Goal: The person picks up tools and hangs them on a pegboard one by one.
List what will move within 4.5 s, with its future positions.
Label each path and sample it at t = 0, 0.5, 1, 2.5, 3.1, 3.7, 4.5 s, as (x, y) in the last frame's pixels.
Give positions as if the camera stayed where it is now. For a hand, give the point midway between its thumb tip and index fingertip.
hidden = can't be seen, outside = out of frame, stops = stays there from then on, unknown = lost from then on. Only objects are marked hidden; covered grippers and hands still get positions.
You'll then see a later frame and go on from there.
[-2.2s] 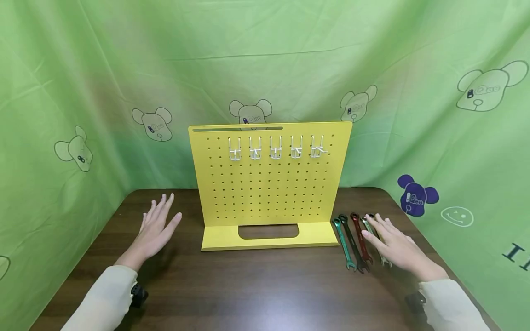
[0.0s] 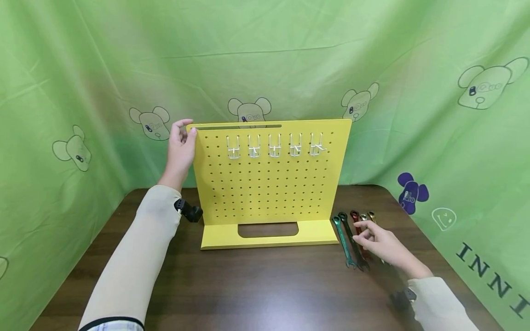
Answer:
green wrench: (343, 242) (343, 242) (344, 243) (349, 242) (343, 231) (304, 217) (253, 194)
right hand: (367, 231) (359, 240) (359, 245) (361, 242) (354, 230) (316, 217) (265, 197)

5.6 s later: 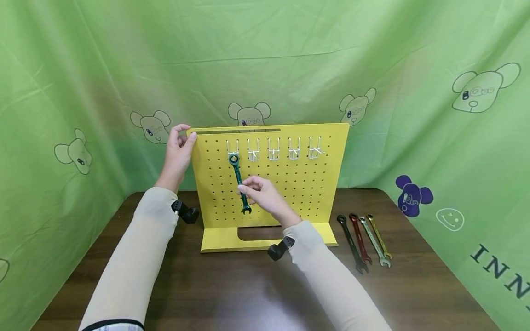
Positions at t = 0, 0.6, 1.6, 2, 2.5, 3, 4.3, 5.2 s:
right hand: (253, 188) (252, 184) (285, 197) (306, 204) (340, 214) (358, 231) (366, 243) (365, 242)

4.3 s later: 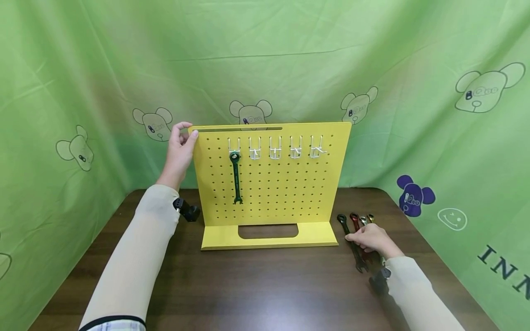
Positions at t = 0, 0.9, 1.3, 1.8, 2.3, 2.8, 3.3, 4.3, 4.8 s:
black wrench: (352, 243) (354, 242) (355, 242) (354, 241) (352, 234) (343, 228) (323, 221) (279, 198) (269, 188)
right hand: (367, 242) (365, 241) (365, 241) (365, 240) (362, 231) (353, 225) (334, 218) (290, 196) (280, 186)

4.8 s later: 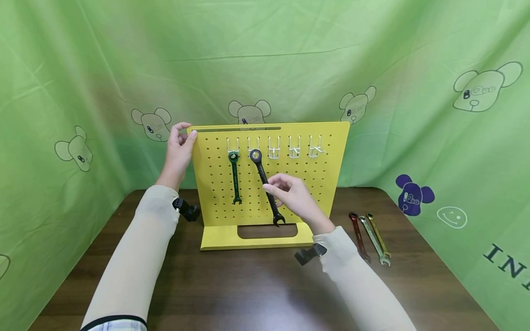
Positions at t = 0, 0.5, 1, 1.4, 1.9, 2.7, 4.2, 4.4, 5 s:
black wrench: (267, 188) (264, 188) (258, 185) (257, 182) stops
right hand: (279, 186) (276, 186) (270, 184) (269, 181) (270, 181) (276, 185) (334, 205) (347, 210) (369, 226)

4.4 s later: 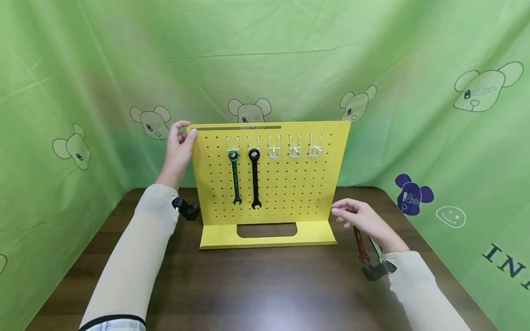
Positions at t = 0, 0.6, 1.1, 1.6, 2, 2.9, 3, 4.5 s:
red wrench: (359, 237) (359, 237) (359, 237) (359, 237) (360, 238) (361, 236) (362, 236) (364, 228)
right hand: (347, 209) (368, 226) (373, 232) (372, 234) (372, 237) (372, 236) (372, 236) (373, 226)

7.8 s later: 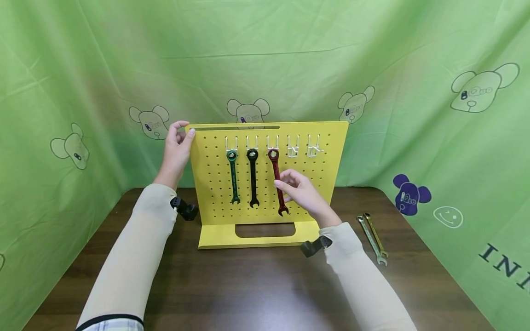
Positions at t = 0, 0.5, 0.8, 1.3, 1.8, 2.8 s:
red wrench: (278, 182) (274, 176) (274, 176) stops
right hand: (290, 181) (286, 177) (287, 177) (292, 181) (303, 192) (350, 212)

